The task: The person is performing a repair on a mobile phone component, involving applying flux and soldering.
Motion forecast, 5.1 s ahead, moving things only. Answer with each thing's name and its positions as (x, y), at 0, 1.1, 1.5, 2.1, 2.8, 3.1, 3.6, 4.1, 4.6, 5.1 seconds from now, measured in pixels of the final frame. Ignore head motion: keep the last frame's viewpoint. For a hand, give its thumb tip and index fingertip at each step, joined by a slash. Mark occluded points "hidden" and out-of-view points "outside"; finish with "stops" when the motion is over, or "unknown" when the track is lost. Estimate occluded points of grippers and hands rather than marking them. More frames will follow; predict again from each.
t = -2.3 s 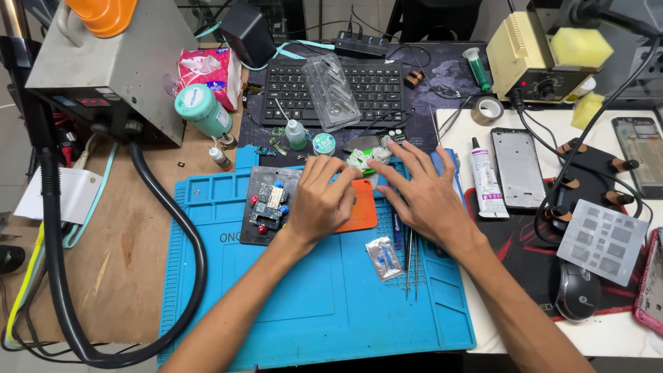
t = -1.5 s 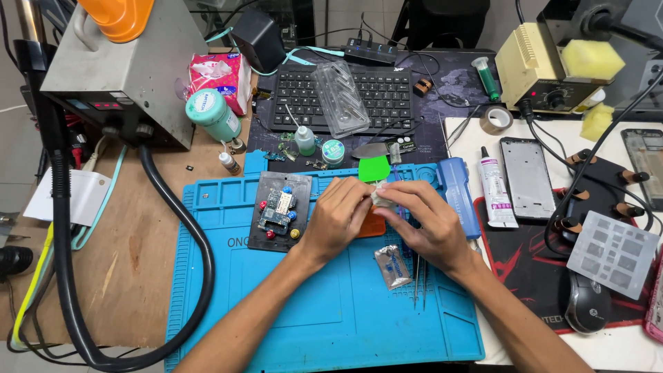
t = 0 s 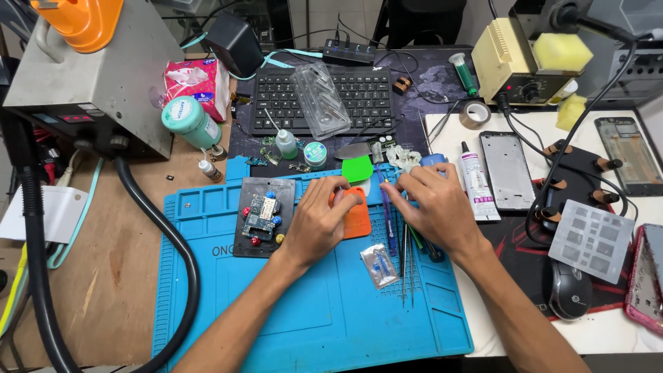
crumpled white tissue: (403, 157) (403, 157) (403, 157) (403, 157) (403, 157) (403, 157) (403, 157) (394, 156) (411, 124) (361, 185)
purple toothbrush: (385, 197) (385, 197) (385, 197) (391, 178) (408, 158) (405, 164) (412, 166) (388, 152) stops
thin green screwdriver: (417, 240) (398, 211) (401, 213) (392, 191) hidden hidden hidden (396, 214) (396, 214) hidden
left hand: (341, 193)/(358, 205) (328, 186)/(346, 196) (339, 192)/(353, 204) (325, 186)/(342, 189) (321, 186)/(338, 183) (332, 190)/(344, 185) (336, 192)/(346, 189) (333, 190)/(343, 187) (329, 188)/(341, 183) (280, 155)/(266, 128)
right hand: (386, 185)/(399, 193) (396, 177)/(392, 171) (395, 181)/(404, 176) (390, 192)/(403, 196) (411, 173)/(422, 178) (412, 182)/(427, 185) (416, 179)/(419, 156) (402, 160)/(406, 158) (417, 120)/(415, 121) (366, 194)/(355, 167)

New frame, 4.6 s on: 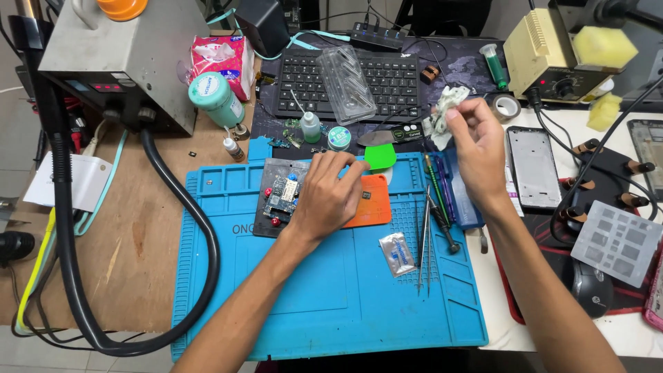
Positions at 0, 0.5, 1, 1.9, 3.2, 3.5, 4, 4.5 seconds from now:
crumpled white tissue: (446, 112) (390, 171) (394, 181) (395, 167) (391, 173) (394, 165) (376, 174) (363, 200)
small squeeze bottle with needle tip: (311, 127) (311, 127) (309, 133) (350, 160) (354, 167) (315, 146) (314, 135) (314, 134)
left hand: (354, 173)/(367, 169) (307, 137)/(295, 109) (317, 134)/(307, 122) (364, 170)/(367, 131) (365, 173)/(369, 153) (336, 150)/(321, 122) (325, 137)/(318, 116) (320, 135)/(305, 106)
right hand: (450, 109)/(448, 110) (392, 181)/(382, 153) (388, 188)/(402, 182) (390, 175)/(391, 152) (386, 180)/(386, 158) (390, 174)/(390, 149) (377, 184)/(374, 161) (375, 204)/(364, 190)

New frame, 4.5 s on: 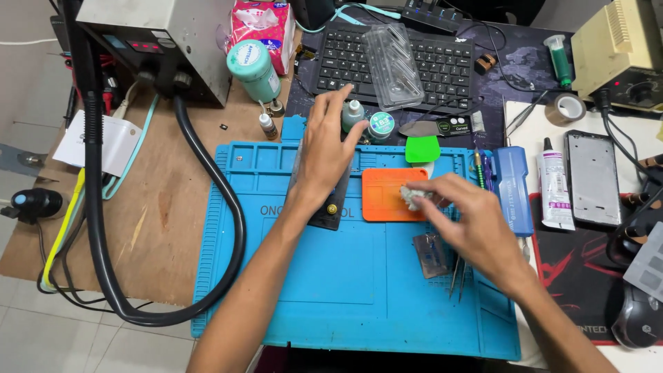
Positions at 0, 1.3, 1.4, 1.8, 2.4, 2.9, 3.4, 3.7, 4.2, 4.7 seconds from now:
crumpled white tissue: (413, 196) (410, 215) (411, 214) (405, 209) (397, 202) (391, 187) (391, 190) (391, 192) (399, 193) (407, 195)
left hand: (364, 119)/(351, 86) (408, 179)/(406, 169) (406, 178)/(402, 168) (382, 221)/(382, 169) (383, 221)/(384, 176) stops
right hand: (417, 200)/(407, 183) (416, 226)/(412, 214) (418, 224)/(413, 212) (410, 215)/(406, 208) (401, 209)/(396, 204) (397, 194)/(392, 187) (392, 196)/(386, 192) (396, 198)/(390, 194) (384, 194)/(384, 193) (412, 201)/(407, 198)

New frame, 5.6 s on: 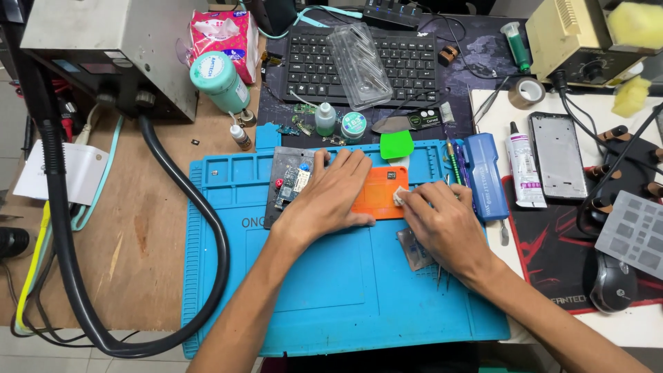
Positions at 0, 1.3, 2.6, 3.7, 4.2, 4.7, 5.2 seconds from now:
crumpled white tissue: (401, 196) (365, 200) hidden (412, 157) stops
tiny black chip: (392, 175) (392, 175) (392, 175) (393, 176) (391, 177) (393, 177) (385, 188)
left hand: (370, 221)/(367, 176) (364, 219)/(363, 180) (387, 223)/(372, 169) (379, 221)/(376, 170) stops
right hand: (403, 202)/(404, 202) (369, 207)/(364, 205) (432, 161)/(432, 153) (399, 184)/(403, 176) (399, 182)/(405, 181) (398, 185)/(407, 179) (389, 195)/(395, 185)

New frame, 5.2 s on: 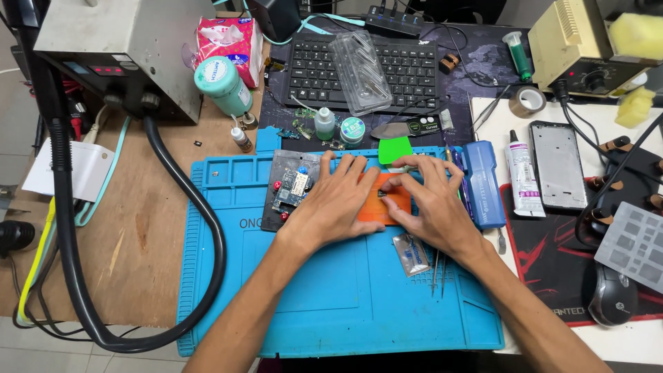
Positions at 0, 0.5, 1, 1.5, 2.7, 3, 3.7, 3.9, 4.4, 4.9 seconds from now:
black-handled soldering iron: outside outside outside outside outside outside outside outside outside (662, 133)
left hand: (377, 225)/(375, 174) (379, 226)/(375, 174) (408, 225)/(406, 177) (384, 185)/(402, 185) (512, 167)/(518, 165) (557, 159)/(558, 156) (570, 166)/(573, 164) (573, 167)/(575, 165) outside outside/(660, 299)
right hand: (385, 200)/(391, 190) (412, 180)/(407, 172) (427, 173)/(431, 175) (415, 185)/(411, 178) outside outside outside outside (659, 75)/outside (601, 95)/(603, 64)

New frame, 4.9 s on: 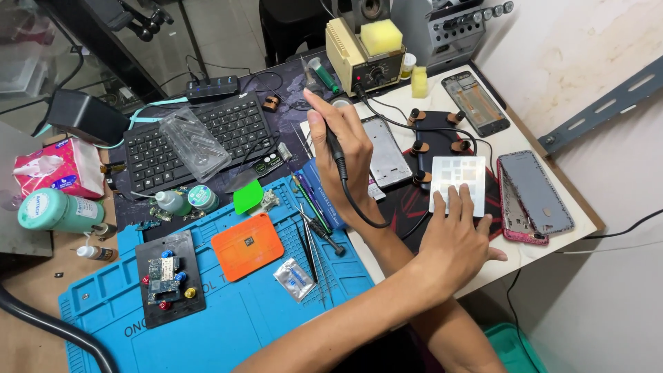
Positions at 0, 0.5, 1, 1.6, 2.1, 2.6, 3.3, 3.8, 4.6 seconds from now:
black-handled soldering iron: (330, 138) (334, 143) (305, 128) (291, 227) (335, 32) (366, 234) (293, 268) (294, 261) (287, 267)
square metal reballing stencil: (458, 182) (475, 180) (229, 239) (123, 249) (202, 182) (221, 162) (226, 166) stops
left hand: (507, 254)/(485, 222) (511, 254)/(486, 208) (191, 283)/(186, 274) (128, 273)/(127, 271) (201, 206)/(204, 214) (223, 178)/(231, 186) (239, 259)/(220, 226) (249, 267)/(217, 221) (244, 263)/(233, 238)
right hand: (316, 114)/(306, 92) (319, 118)/(310, 97) (317, 119)/(305, 94) (292, 218)/(297, 202) (380, 94)/(370, 76) (377, 236)/(375, 223) (298, 275)/(294, 257) (302, 272)/(304, 254) (296, 277)/(292, 262)

